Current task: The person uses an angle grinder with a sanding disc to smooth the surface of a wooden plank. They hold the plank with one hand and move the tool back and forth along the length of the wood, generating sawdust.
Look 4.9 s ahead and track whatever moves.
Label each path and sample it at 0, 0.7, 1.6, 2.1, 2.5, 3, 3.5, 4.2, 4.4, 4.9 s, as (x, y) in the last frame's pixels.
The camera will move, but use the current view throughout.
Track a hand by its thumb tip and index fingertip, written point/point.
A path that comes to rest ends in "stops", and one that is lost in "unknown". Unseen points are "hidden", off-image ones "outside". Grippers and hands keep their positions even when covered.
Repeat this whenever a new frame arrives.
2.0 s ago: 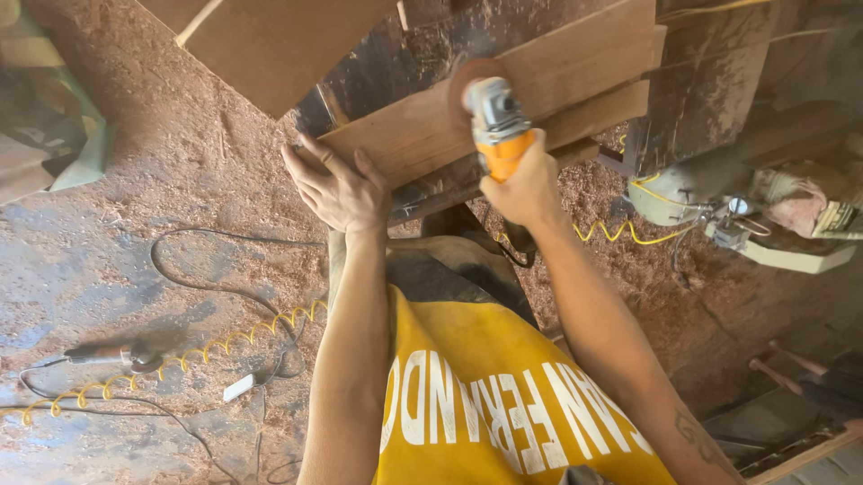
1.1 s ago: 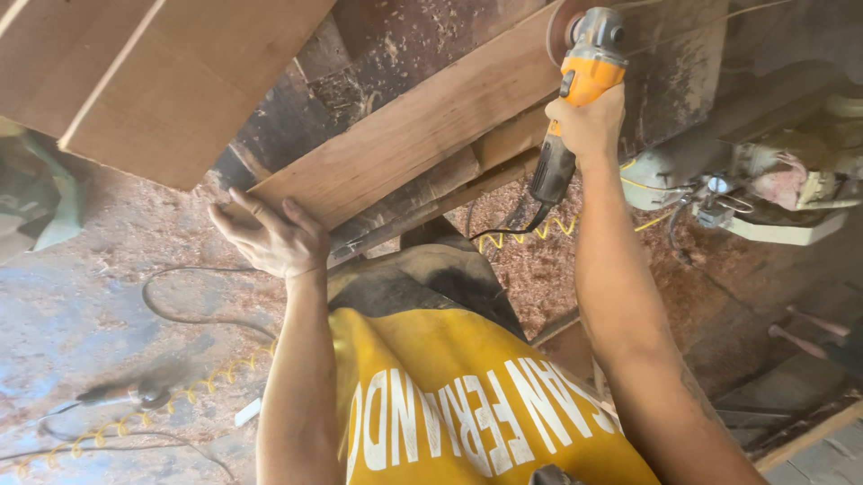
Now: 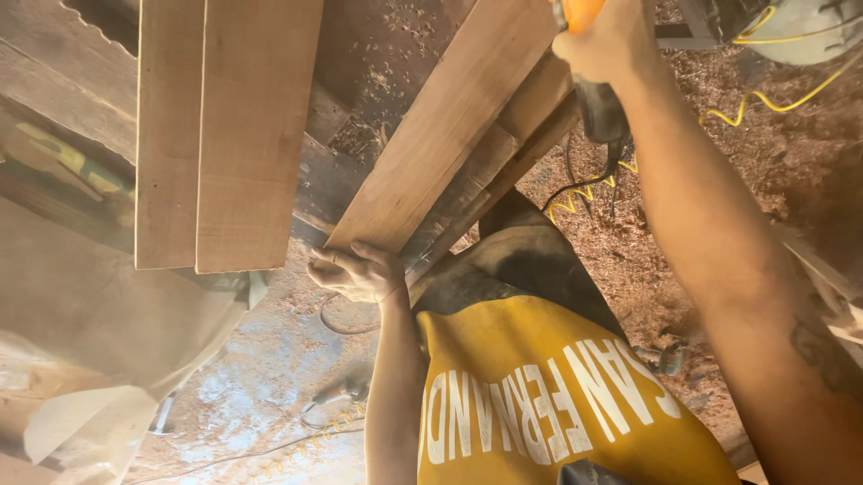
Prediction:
orange angle grinder with sanding disc: (584, 19) (496, 105) (502, 32) (549, 66) (459, 172) (493, 168) (612, 17) (459, 175) (534, 68) (566, 19)
long narrow wooden plank: (448, 115) (411, 88) (415, 93) (436, 125) (410, 137) (422, 126) (433, 97) (421, 107) (425, 108) (435, 101)
left hand: (351, 242)/(308, 249) (334, 250)/(292, 267) (335, 252)/(292, 268) (340, 249)/(295, 254) (323, 245)/(293, 242) (326, 245)/(296, 245) (331, 243)/(303, 241) (326, 244)/(300, 238) (334, 243)/(308, 240) (339, 243)/(314, 241)
right hand: (567, 40)/outside (509, 135)/(517, 71) (507, 72)/(520, 7) (539, 94)/(571, 35) (458, 197)/(477, 152) (492, 196)/(509, 146) (581, 33)/(594, 6) (470, 200)/(479, 149) (526, 104)/(562, 37) (556, 67)/(577, 9)

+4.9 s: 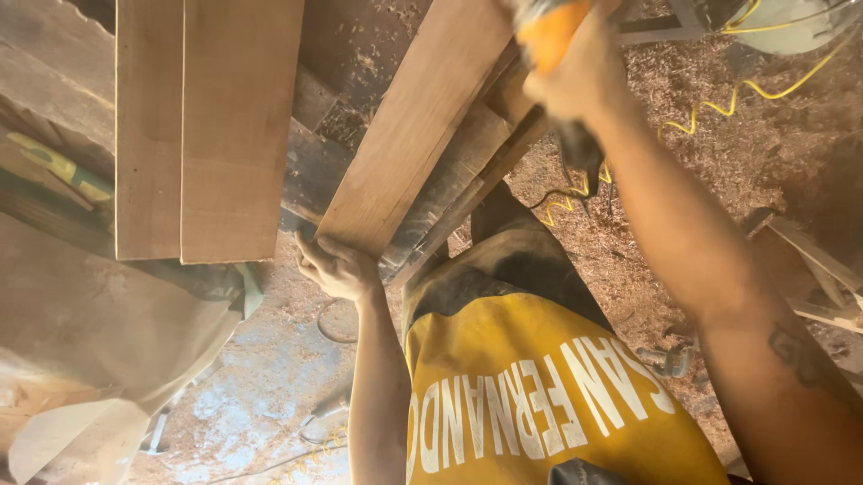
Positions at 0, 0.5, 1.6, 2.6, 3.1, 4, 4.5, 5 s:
orange angle grinder with sanding disc: (553, 38) (592, 24) (583, 2) (510, 181) (466, 278) (688, 68) (509, 211) (673, 46)
long narrow wooden plank: (423, 108) (441, 109) (433, 91) (427, 153) (414, 181) (470, 149) (465, 157) (478, 164)
left hand: (318, 239)/(295, 234) (326, 241)/(305, 234) (319, 247)/(298, 242) (314, 255)/(288, 247) (320, 276)/(302, 255) (351, 271)/(332, 255) stops
right hand: (540, 85)/(563, 29) (565, 40)/(576, 13) (566, 44)/outside (501, 207)/(533, 157) (465, 311)/(486, 261) (651, 99)/(689, 52) (512, 235)/(529, 186) (639, 78)/(685, 16)

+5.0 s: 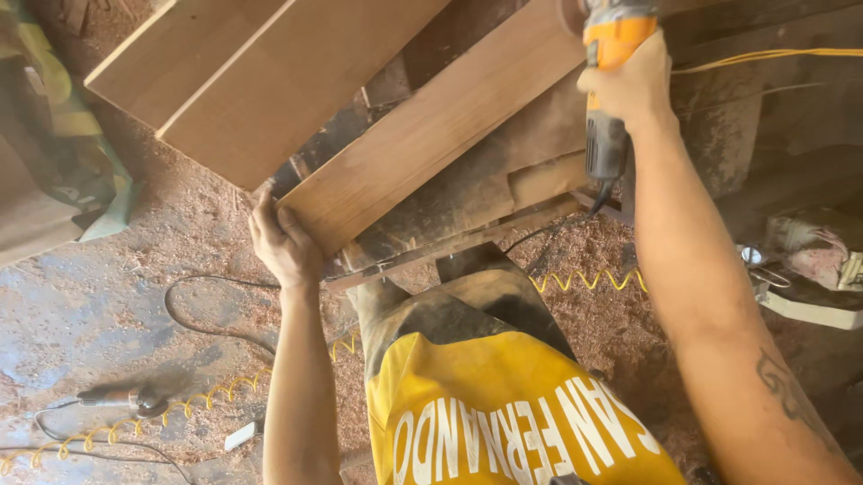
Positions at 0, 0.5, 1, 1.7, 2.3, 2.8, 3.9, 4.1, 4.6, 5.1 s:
orange angle grinder with sanding disc: (616, 51) (583, 180) (594, 167) (579, 164) (493, 134) (570, 71) (544, 79) (560, 65) (439, 157) (499, 129)
long narrow wooden plank: (442, 119) (345, 102) (297, 57) (374, 127) (399, 133) (411, 124) (403, 100) (407, 101) (396, 100) (399, 94)
left hand: (284, 203)/(267, 185) (391, 126)/(341, 36) (326, 50)/outside (345, 178)/(310, 171) (365, 200)/(327, 158) (358, 203)/(323, 164) (326, 192)/(303, 162) (326, 192)/(305, 163) (314, 191)/(301, 165) (351, 197)/(313, 169)
right hand: (588, 72)/(627, 29) (560, 190)/(577, 156) (569, 171)/(583, 152) (547, 177)/(562, 143) (486, 158)/(511, 114) (545, 90)/(584, 52) (525, 99)/(560, 55) (539, 81)/(568, 54) (436, 180)/(464, 137) (491, 154)/(519, 111)

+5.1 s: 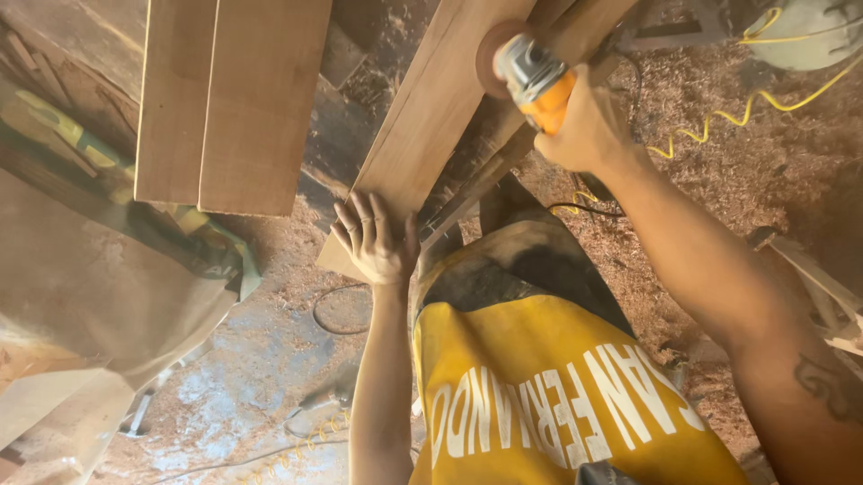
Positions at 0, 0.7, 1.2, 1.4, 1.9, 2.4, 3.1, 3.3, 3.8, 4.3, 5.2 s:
orange angle grinder with sanding disc: (550, 104) (528, 85) outside outside outside (492, 141) (386, 175) (436, 152) outside (579, 8) (545, 114)
long narrow wooden plank: (431, 105) (427, 99) (438, 94) (446, 95) (454, 107) (441, 117) (468, 51) (465, 73) (479, 75) (476, 45) (494, 20)
left hand: (409, 209)/(369, 190) (411, 209)/(375, 188) (409, 212)/(378, 192) (413, 215)/(383, 196) (415, 217)/(389, 197) (312, 223)/(297, 206) (260, 208)/(292, 171) (305, 172)/(323, 158) (330, 175)/(352, 183) (324, 157)/(319, 136) (366, 160)/(344, 126)
right hand: (545, 133)/(572, 76) (527, 110)/(572, 33) (559, 37)/outside (564, 6)/outside (580, 27)/outside (487, 165)/(506, 113) (403, 201)/(407, 154) (440, 178)/(451, 128) (600, 26)/outside (567, 38)/outside (543, 144)/(562, 85)

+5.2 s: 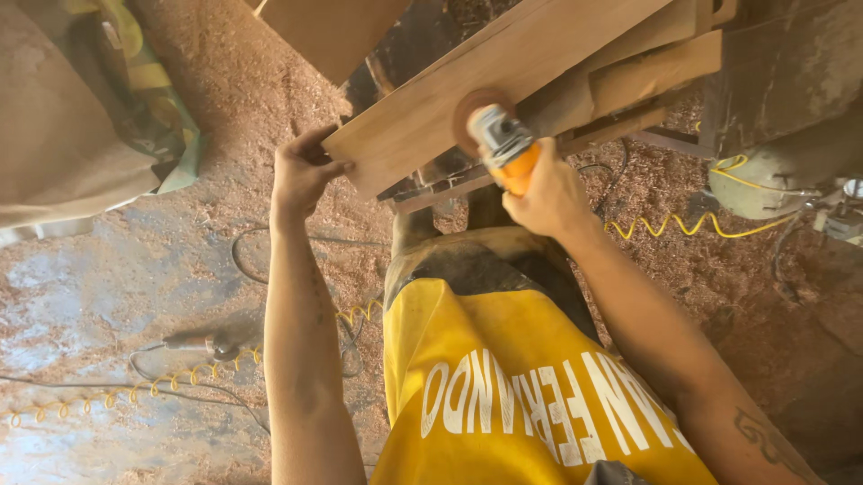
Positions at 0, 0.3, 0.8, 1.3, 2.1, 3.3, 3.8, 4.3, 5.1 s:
orange angle grinder with sanding disc: (516, 166) (616, 99) (711, 134) (671, 134) (430, 55) outside outside (499, 24) (520, 21)
long narrow wooden plank: (496, 74) (482, 88) (489, 71) outside outside outside outside outside outside
left hand: (348, 162)/(335, 126) (329, 188)/(312, 157) (351, 172)/(334, 155) (347, 90)/(326, 101) (368, 44)/(361, 27) (388, 53)/(392, 43) (388, 51)/(391, 47) (375, 41)/(372, 24) (382, 29)/(380, 12)
right hand: (510, 190)/(535, 146) (595, 119)/(657, 71) (678, 142)/(698, 123) (638, 142)/(654, 123) (426, 94)/(442, 13) outside outside (483, 61)/outside (513, 54)/outside

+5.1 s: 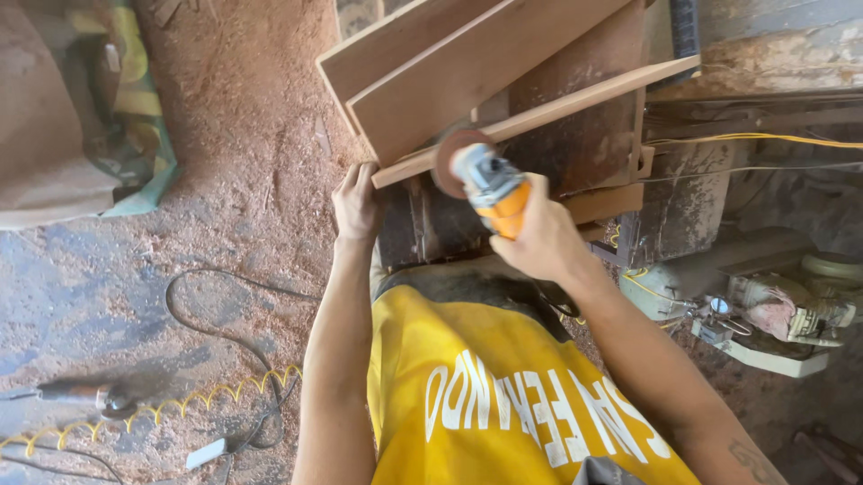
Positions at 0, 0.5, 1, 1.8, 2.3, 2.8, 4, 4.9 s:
orange angle grinder with sanding disc: (506, 209) (707, 123) (661, 173) (476, 236) (678, 165) (697, 165) (554, 172) (669, 177)
long narrow wooden plank: (539, 117) (529, 129) (539, 123) (505, 151) (519, 150) (532, 109) (525, 95) (481, 133)
left hand: (376, 176)/(378, 165) (380, 193)/(386, 189) (366, 181)/(376, 160) (360, 189)/(364, 166) (362, 198)/(373, 181) (361, 184)/(366, 171) (360, 161)/(355, 151) (334, 237)/(332, 222)
right hand: (498, 233)/(525, 175) (681, 138)/(739, 102) (628, 190)/(674, 149) (470, 269)/(492, 208) (653, 186)/(705, 154) (659, 175)/(731, 148) (530, 191)/(580, 132) (641, 184)/(696, 158)

